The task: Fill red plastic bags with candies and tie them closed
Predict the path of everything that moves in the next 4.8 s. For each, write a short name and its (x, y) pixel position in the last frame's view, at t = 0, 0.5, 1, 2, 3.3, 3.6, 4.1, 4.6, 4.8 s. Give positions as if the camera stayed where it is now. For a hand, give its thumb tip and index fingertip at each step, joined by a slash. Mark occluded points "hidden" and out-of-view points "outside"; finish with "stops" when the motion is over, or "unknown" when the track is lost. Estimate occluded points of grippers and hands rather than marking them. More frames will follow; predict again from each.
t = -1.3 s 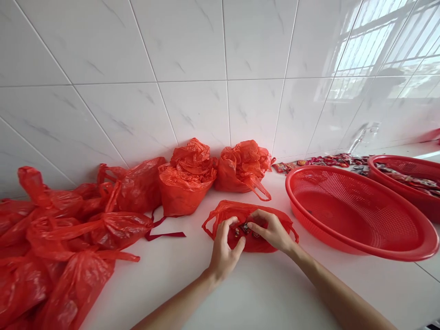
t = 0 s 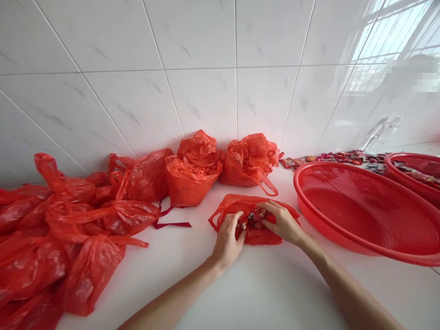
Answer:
left hand: (240, 229)/(244, 213) (245, 228)/(242, 211) (248, 225)/(242, 213) (250, 225)/(246, 216) (246, 231)/(253, 227) (243, 229)/(246, 217) (241, 228)/(247, 217) (243, 221)/(247, 215) (245, 221)/(246, 214)
right hand: (264, 219)/(255, 208) (264, 220)/(252, 212) (250, 223)/(251, 228) (251, 220)/(255, 223) (260, 216)/(259, 209) (262, 221)/(255, 211) (257, 230)/(246, 220) (251, 220)/(247, 211) (250, 220)/(249, 217)

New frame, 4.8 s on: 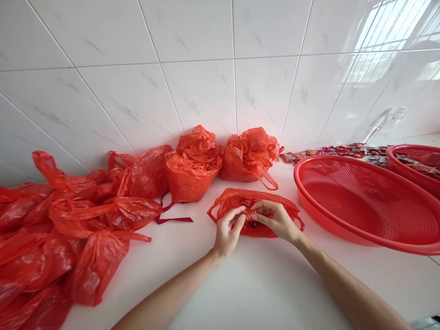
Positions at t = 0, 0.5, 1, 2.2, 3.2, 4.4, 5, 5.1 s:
red plastic bag with candies: (254, 212) (254, 212) (255, 212) (255, 212) (255, 213) (237, 194) (243, 212) (249, 206)
left hand: (245, 215)/(246, 208) (248, 216)/(247, 213) (248, 225)/(256, 219) (247, 225)/(252, 215) (242, 221)/(250, 215) (185, 133)/(177, 124) (252, 153)/(256, 141) (247, 149)/(252, 142)
right hand: (250, 214)/(249, 212) (252, 212)/(253, 211) (264, 209)/(255, 199) (263, 214)/(250, 203) (271, 202)/(262, 200) (301, 133)/(299, 131) (257, 144)/(252, 135) (256, 147)/(253, 137)

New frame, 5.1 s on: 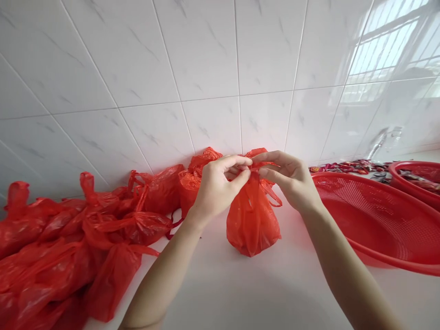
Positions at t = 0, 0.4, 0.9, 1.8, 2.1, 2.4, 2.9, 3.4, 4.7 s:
red plastic bag with candies: (252, 218) (253, 215) (246, 208) (240, 203) (238, 201) (232, 201) (230, 203) (233, 200) (232, 204)
left hand: (250, 170)/(254, 164) (255, 176)/(256, 168) (242, 163)/(237, 158) (218, 182)/(211, 170) (217, 182)/(214, 176) (206, 177)/(201, 168) (208, 180)/(205, 169) (207, 177)/(205, 177) (202, 180)/(203, 175)
right hand: (256, 169)/(254, 161) (258, 169)/(253, 161) (248, 191)/(246, 195) (265, 170)/(257, 167) (268, 168)/(262, 165) (265, 177)/(264, 170) (265, 179)/(266, 173) (269, 179)/(268, 171) (268, 174)/(269, 172)

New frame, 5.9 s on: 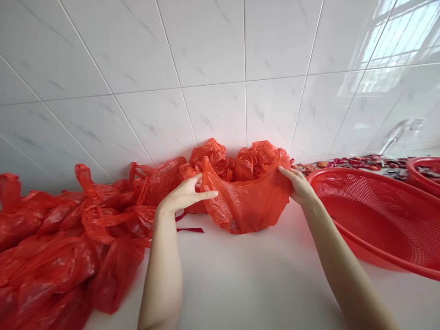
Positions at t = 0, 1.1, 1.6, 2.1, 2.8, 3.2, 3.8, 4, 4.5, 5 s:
red plastic bag with candies: (246, 202) (258, 195) (257, 196) (257, 194) (262, 195) (259, 195) (254, 196) (254, 200) (253, 204) (245, 214)
left hand: (219, 192)/(215, 178) (238, 218)/(228, 226) (234, 222)/(232, 218) (230, 208)/(230, 212) (236, 202)/(233, 200) (240, 175)/(239, 179) (224, 161)/(220, 166) (226, 162)/(226, 167) (250, 167)/(247, 169) (246, 164)/(248, 174)
right hand: (275, 165)/(274, 168) (281, 165)/(284, 168) (281, 166)/(286, 168) (283, 163)/(288, 167) (281, 165)/(285, 167) (280, 165)/(281, 167) (279, 164)/(278, 168) (275, 166)/(273, 171) (259, 175)/(272, 190) (256, 192)/(246, 196)

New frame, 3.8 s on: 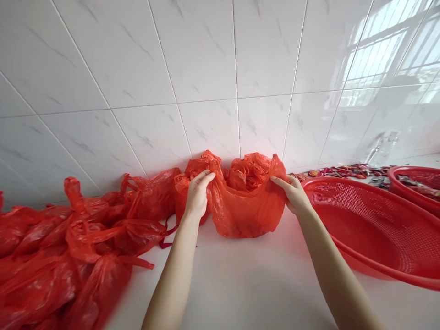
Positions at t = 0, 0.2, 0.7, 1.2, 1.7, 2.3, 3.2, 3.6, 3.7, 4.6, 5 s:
red plastic bag with candies: (246, 207) (246, 212) (245, 216) (236, 225) (237, 224) (241, 218) (238, 228) (243, 231) stops
left hand: (217, 173)/(213, 177) (219, 175)/(219, 179) (241, 179)/(239, 180) (237, 177)/(239, 186) (218, 169)/(219, 177) (214, 196)/(214, 183) (229, 190)/(229, 197) (239, 193)/(240, 190) (240, 193)/(239, 183) (245, 202)/(238, 213) (245, 191)/(245, 204)
right hand: (269, 175)/(269, 179) (265, 177)/(264, 182) (250, 187)/(263, 201) (247, 204)/(239, 207) (256, 183)/(256, 192) (259, 177)/(263, 185) (240, 194)/(245, 206) (234, 205)/(243, 216) (233, 212)/(244, 218) (245, 212)/(244, 214) (241, 209)/(245, 203)

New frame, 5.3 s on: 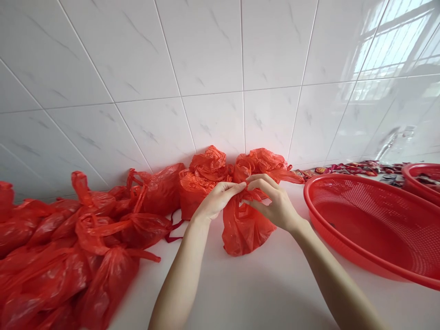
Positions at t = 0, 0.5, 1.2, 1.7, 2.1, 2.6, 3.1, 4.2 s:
red plastic bag with candies: (247, 225) (245, 224) (246, 214) (259, 222) (246, 218) (244, 220) (248, 222) (252, 223)
left hand: (249, 182)/(247, 198) (240, 190)/(240, 185) (239, 190)/(241, 184) (258, 192)/(255, 200) (245, 178)/(237, 195) (248, 181)/(237, 198) (250, 182)/(242, 195) (243, 184)/(245, 183)
right hand: (246, 199)/(248, 196) (256, 204)/(262, 207) (262, 191)/(269, 194) (251, 201)/(256, 184) (247, 222)/(244, 213) (244, 212)/(239, 194) (245, 198)/(246, 197) (253, 203)/(257, 209)

